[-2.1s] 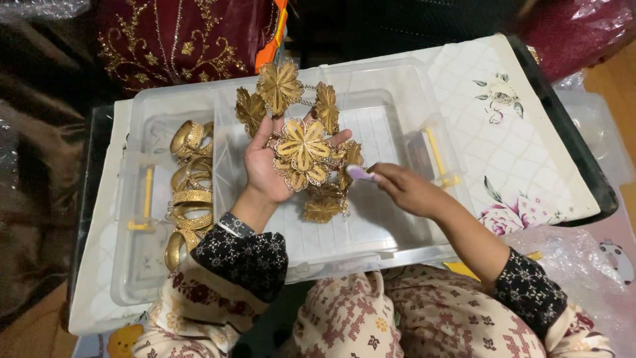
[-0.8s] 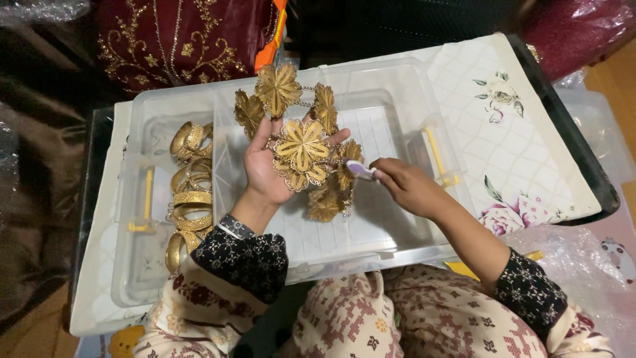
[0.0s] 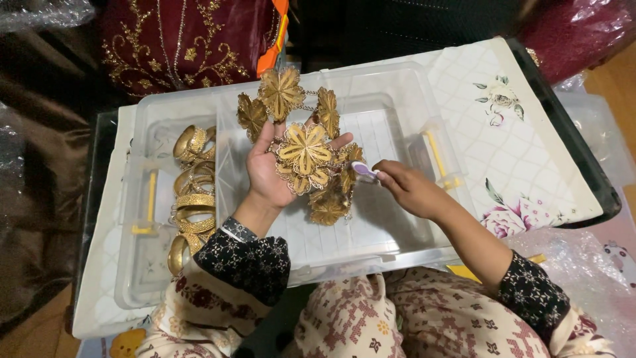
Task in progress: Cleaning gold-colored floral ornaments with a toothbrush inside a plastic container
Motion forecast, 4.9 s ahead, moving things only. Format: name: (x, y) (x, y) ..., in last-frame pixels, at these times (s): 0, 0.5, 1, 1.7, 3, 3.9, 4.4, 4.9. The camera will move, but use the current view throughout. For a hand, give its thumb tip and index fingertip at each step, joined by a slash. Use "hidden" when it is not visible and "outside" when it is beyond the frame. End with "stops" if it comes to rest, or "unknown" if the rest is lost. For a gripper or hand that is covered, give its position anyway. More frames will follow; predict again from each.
gold floral chain ornament: (303, 148) (305, 149) (302, 147) (301, 146) (332, 156) (341, 175) (349, 173) (352, 185)
purple and white toothbrush: (380, 177) (374, 188) (376, 181) (379, 178) (397, 167) (403, 157) (411, 151) (410, 153)
left hand: (272, 121)/(281, 135) (273, 123)/(293, 121) (270, 122)/(305, 108) (269, 119)/(300, 111) (297, 130)/(316, 145) (319, 143)/(349, 152) (333, 176)/(337, 182) (332, 185)/(330, 182)
right hand: (380, 173)/(381, 183) (371, 185)/(371, 193) (375, 181)/(378, 188) (378, 178)/(379, 183) (362, 198)/(365, 180) (386, 171)/(391, 174) (393, 161)/(399, 166) (393, 160)/(399, 165)

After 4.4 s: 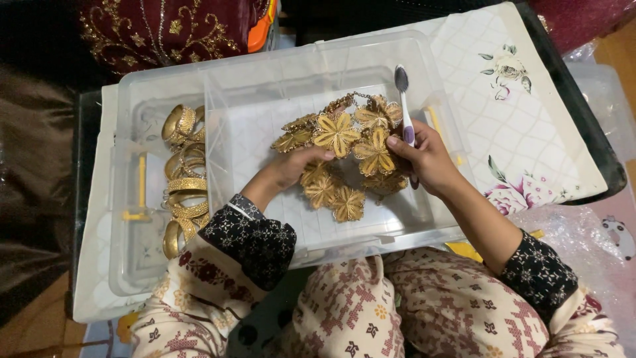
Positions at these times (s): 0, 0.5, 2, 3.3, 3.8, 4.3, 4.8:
gold floral chain ornament: (343, 152) (346, 164) (355, 168) (357, 163) (353, 159) (348, 151) (348, 150)
purple and white toothbrush: (407, 126) (406, 129) (391, 142) (397, 135) (375, 154) (378, 139) (380, 137)
left hand: (326, 155)/(332, 162) (326, 165)/(324, 162) (325, 167)/(316, 155) (338, 149)/(306, 126) (325, 134)/(292, 129) (322, 131)/(291, 129) (319, 134)/(289, 134)
right hand: (388, 138)/(395, 142) (389, 137)/(394, 142) (388, 161)/(393, 158) (393, 149)/(389, 140) (372, 160)/(377, 160) (372, 145)/(378, 139) (377, 145)/(385, 140)

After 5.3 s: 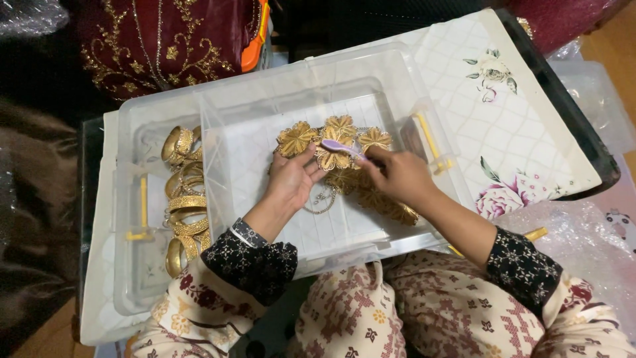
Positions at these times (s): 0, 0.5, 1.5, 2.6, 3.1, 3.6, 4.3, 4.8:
purple and white toothbrush: (364, 159) (360, 166) (371, 164) (362, 165) (371, 161) (368, 160) (370, 158) (374, 152)
left hand: (311, 150)/(284, 151) (308, 148)/(291, 145) (307, 145)/(289, 146) (316, 152)/(311, 148) (303, 143)/(306, 143) (308, 140)/(313, 141) (325, 154)/(323, 157) (338, 163)/(338, 162)
right hand: (364, 165)/(369, 160) (359, 174)/(363, 167) (367, 169)/(369, 167) (361, 172)/(365, 168) (367, 170)/(371, 164) (352, 178)/(358, 173) (358, 174)/(365, 181) (363, 161)/(368, 156)

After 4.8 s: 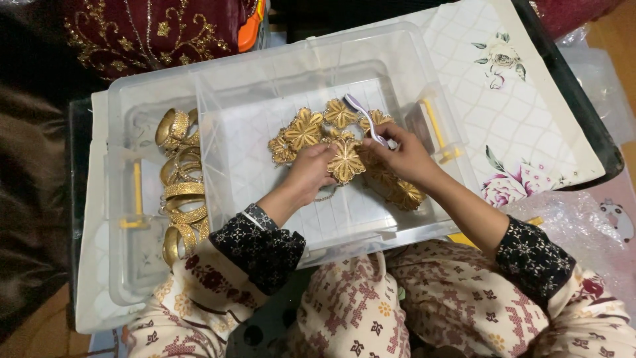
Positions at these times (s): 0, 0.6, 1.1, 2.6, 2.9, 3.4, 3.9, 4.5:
gold floral chain ornament: (343, 149) (335, 144) (337, 144) (331, 143) stops
purple and white toothbrush: (377, 136) (368, 156) (372, 150) (364, 151) (359, 154) (361, 162) (371, 145) (368, 151)
left hand: (339, 147)/(339, 146) (316, 135)/(322, 133) (324, 132)/(327, 133) (306, 121)/(310, 130) (308, 125)/(312, 133) (310, 116)/(319, 124) (301, 115)/(308, 124) (302, 116)/(309, 123)
right hand: (364, 146)/(370, 140) (364, 162)/(371, 157) (368, 151)/(384, 161) (366, 156)/(375, 153) (359, 159)/(368, 156) (361, 169)/(369, 164) (372, 151)/(381, 149) (369, 156)/(376, 156)

